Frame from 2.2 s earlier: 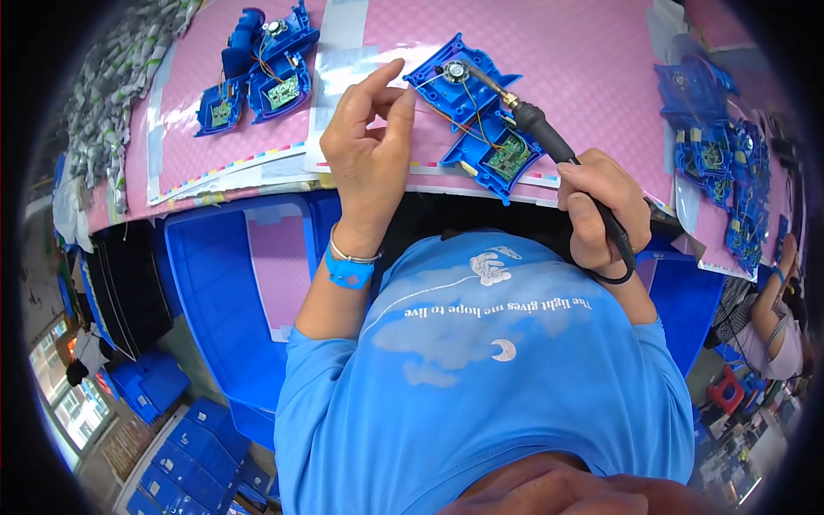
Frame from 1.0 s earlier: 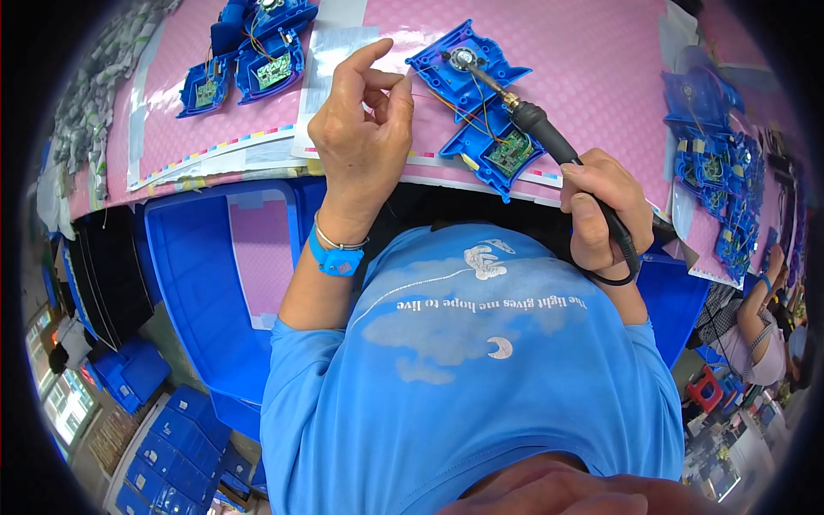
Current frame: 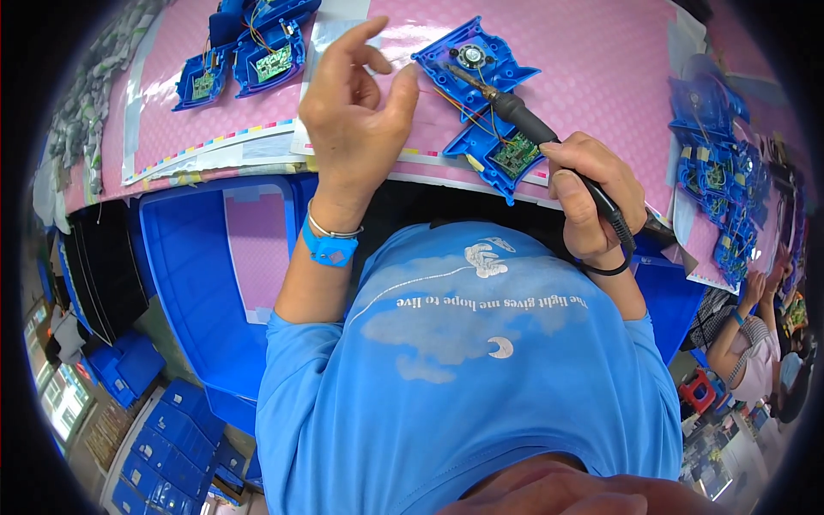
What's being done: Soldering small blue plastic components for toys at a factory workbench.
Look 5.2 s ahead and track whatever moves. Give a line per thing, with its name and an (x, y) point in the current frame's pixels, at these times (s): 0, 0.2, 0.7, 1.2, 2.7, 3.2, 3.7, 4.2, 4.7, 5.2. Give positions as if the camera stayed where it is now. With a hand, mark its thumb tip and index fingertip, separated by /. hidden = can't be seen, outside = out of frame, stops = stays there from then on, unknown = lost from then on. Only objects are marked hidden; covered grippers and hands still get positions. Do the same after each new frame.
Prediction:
black soldering iron: (529, 124) (537, 123) (539, 125) (534, 123) (548, 129) (557, 132) (554, 128) (561, 130) (564, 131) (601, 122)
thin silver solder wire: (413, 96) (410, 110) (424, 116) (431, 118) (419, 136) (447, 147) (457, 120) (454, 116) (455, 112) (430, 151)
left hand: (406, 71)/(389, 28) (406, 103)/(416, 85) (423, 103)/(434, 84) (430, 97)/(428, 92) (419, 111)/(438, 90) (444, 115)/(460, 99) (445, 105)/(460, 82) (443, 102)/(458, 82) (450, 98)/(459, 84) (438, 147)/(462, 122)
right hand: (562, 175)/(548, 143) (569, 177)/(556, 144) (574, 181)/(561, 145) (570, 174)/(555, 141) (574, 185)/(570, 156) (587, 190)/(581, 160) (579, 182)/(575, 152) (591, 191)/(584, 158) (592, 191)/(586, 159) (629, 179)/(625, 145)

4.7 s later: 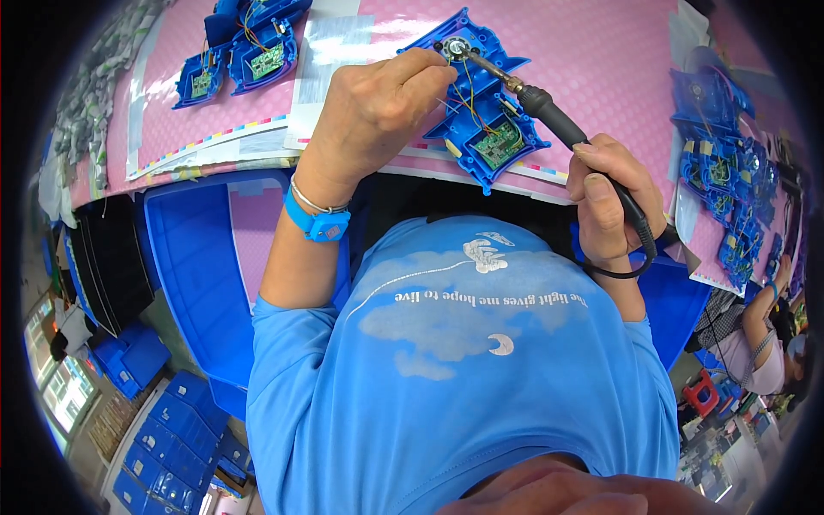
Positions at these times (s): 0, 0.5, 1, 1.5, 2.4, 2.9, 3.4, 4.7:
black soldering iron: (554, 118) (594, 109) (630, 128) (703, 151) (713, 129) (659, 69) (612, 76) (548, 82)
blue toy shell with speaker and circuit board: (472, 99) (469, 96) (330, 16) (233, 35) stops
blue toy shell with speaker and circuit board: hidden hidden hidden hidden (675, 105) (492, 69) (517, 69) (460, 94)
blue toy shell with speaker and circuit board: hidden hidden hidden hidden (691, 131) (568, 79) (559, 81) (589, 81)
blue toy shell with speaker and circuit board: hidden hidden hidden hidden (715, 165) (637, 99) (643, 100) (649, 89)
thin silver solder wire: (445, 103) (419, 142) hidden hidden hidden hidden hidden (445, 103)
left hand: (441, 89)/(449, 74) (429, 138)/(450, 112) (271, 28)/(296, 15) (317, 62)/(324, 48) (624, 89)/(673, 104) (412, 87)/(484, 64) (441, 72)/(499, 63) (434, 121)/(421, 90)
right hand: (584, 180)/(578, 147) (624, 168)/(619, 133) (649, 193)/(649, 155) (694, 194)/(704, 170) (685, 142)/(702, 120) (621, 114)/(636, 82) (580, 135)/(598, 103) (532, 142)/(529, 121)

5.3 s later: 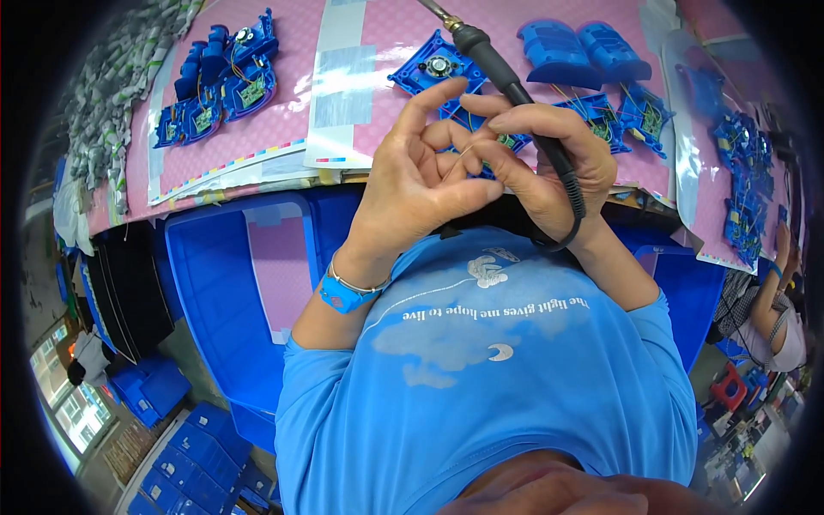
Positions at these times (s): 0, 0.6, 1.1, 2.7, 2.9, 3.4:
black soldering iron: (493, 64) (546, 107) (519, 124) (499, 115) stops
thin silver solder wire: (466, 152) (405, 91) hidden (401, 87) (399, 86) (426, 125)
left hand: (497, 183)/(469, 91) (390, 106)/(380, 105) unknown
right hand: (488, 151)/(499, 123) (577, 173)/(562, 140) (559, 177)/(540, 143) (538, 158)/(521, 130) stops

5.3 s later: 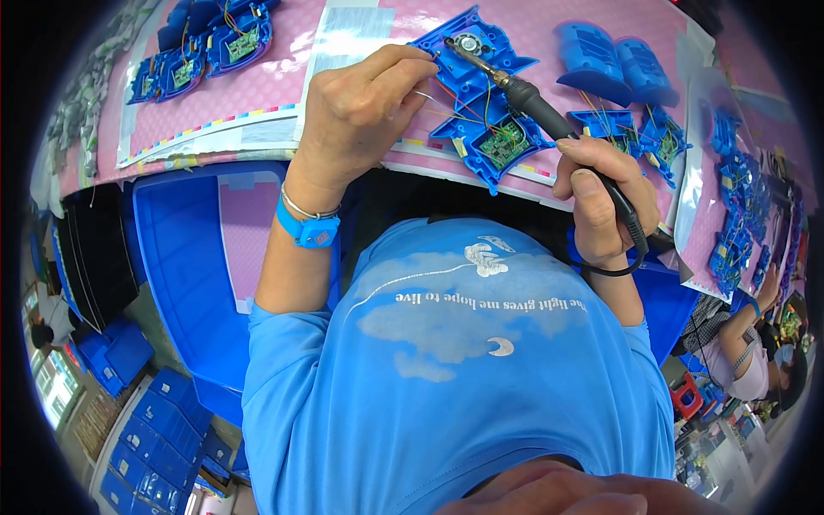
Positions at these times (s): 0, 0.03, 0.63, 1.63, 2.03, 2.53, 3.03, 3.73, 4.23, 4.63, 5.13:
black soldering iron: (543, 112) (543, 112) (561, 121) (562, 118) (564, 119) (601, 117) (638, 139) (653, 133) (604, 108) (591, 133) (579, 153)
blue toy shell with speaker and circuit board: (480, 99) (480, 99) (480, 99) (480, 99) (480, 99) (479, 95) (308, 12) (258, 19) stops
blue toy shell with speaker and circuit board: (599, 93) (599, 93) (599, 93) (599, 93) (599, 93) (599, 93) (599, 93) (595, 100) (528, 107) (508, 109) (508, 109)
thin silver solder wire: (429, 98) (429, 98) (447, 143) (459, 116) (461, 116) hidden hidden hidden hidden (448, 68) (460, 74)
left hand: (421, 86)/(427, 71) (420, 85)/(428, 71) (439, 116)/(452, 100) (446, 89)/(454, 77) (447, 95)/(457, 81) (436, 135)/(460, 107) (262, 20)/(285, 8) (543, 62)/(594, 55) (482, 79)/(488, 55) (433, 93)/(442, 65) (445, 84)/(435, 49)
right hand: (573, 177)/(564, 144) (574, 177)/(564, 144) (590, 185)/(583, 153) (591, 184)/(584, 151) (594, 186)/(588, 152) (627, 186)/(618, 146) (654, 205)/(657, 172) (584, 166)/(635, 140) (526, 191)/(582, 136) (561, 196)/(580, 163) (597, 222)/(591, 183)

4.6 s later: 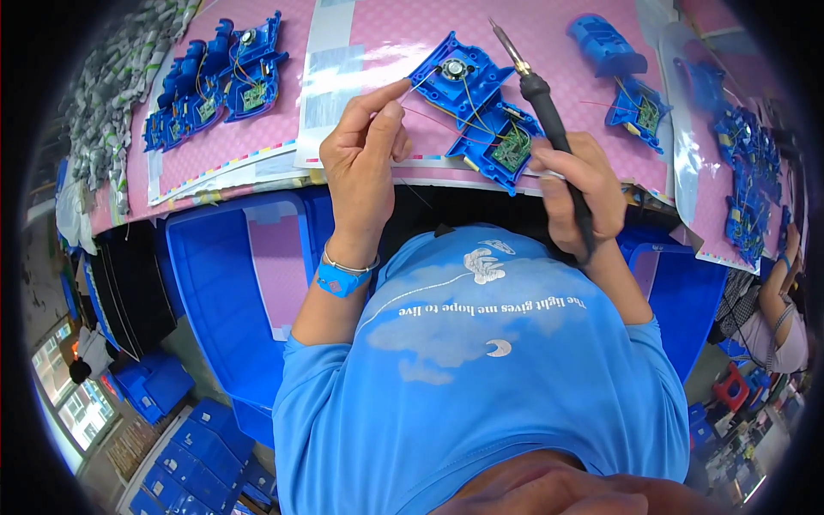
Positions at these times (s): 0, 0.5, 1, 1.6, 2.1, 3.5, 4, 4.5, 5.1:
black soldering iron: (547, 113) (538, 135) (528, 133) (540, 131) (513, 126) (516, 124) (517, 123) (524, 125) (536, 130)
thin silver solder wire: (412, 88) (426, 91) (427, 89) (418, 80) (414, 82) (434, 124) (430, 123) (429, 121) (451, 123)
left hand: (403, 112)/(408, 86) (415, 102)/(399, 74) (415, 99)/(394, 71) (405, 96)/(379, 63) (405, 98)/(379, 66) (430, 116)/(431, 101) (425, 119)/(429, 102) (422, 116)/(428, 101) (441, 118)/(448, 99)
right hand: (535, 181)/(543, 144) (570, 196)/(556, 160) (560, 188)/(545, 155) (574, 194)/(558, 157) (548, 172)/(530, 142) (552, 172)/(536, 141) (555, 174)/(538, 142) (562, 181)/(546, 144) (567, 184)/(558, 156)

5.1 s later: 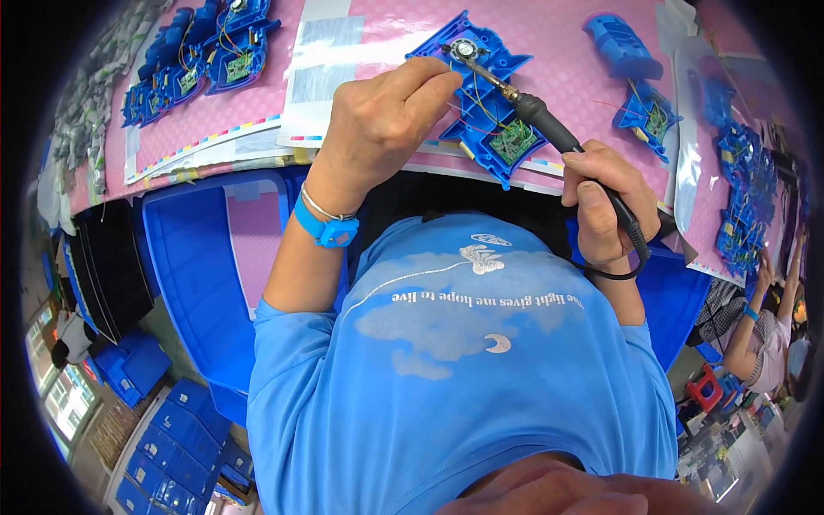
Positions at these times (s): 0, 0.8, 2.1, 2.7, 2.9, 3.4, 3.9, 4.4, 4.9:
black soldering iron: (548, 125) (554, 122) (635, 128) (655, 127) (700, 138) (660, 92) (570, 80) (602, 106) (565, 132)
blue toy shell with speaker and circuit board: (479, 99) (479, 99) (438, 45) (216, 40) (233, 32) stops
blue toy shell with speaker and circuit board: (636, 84) (636, 84) (636, 84) (636, 84) (636, 84) (599, 80) (504, 98) (495, 92) (495, 92)
thin silver solder wire: (453, 107) (453, 100) hidden hidden hidden hidden hidden hidden (453, 53)
left hand: (443, 100)/(453, 81) (446, 100)/(453, 80) (384, 46)/(409, 35) (180, 58)/(192, 38) (407, 47)/(458, 29) (559, 43)/(600, 37) (414, 59)/(413, 49) (409, 82)/(422, 57) (432, 62)/(419, 23)
right hand: (576, 187)/(569, 155) (580, 185)/(574, 154) (656, 195)/(651, 156) (661, 181)/(662, 155) (673, 163)/(686, 143) (592, 134)/(644, 104) (495, 165)/(550, 109) (561, 165)/(581, 139) (581, 190)/(575, 165)

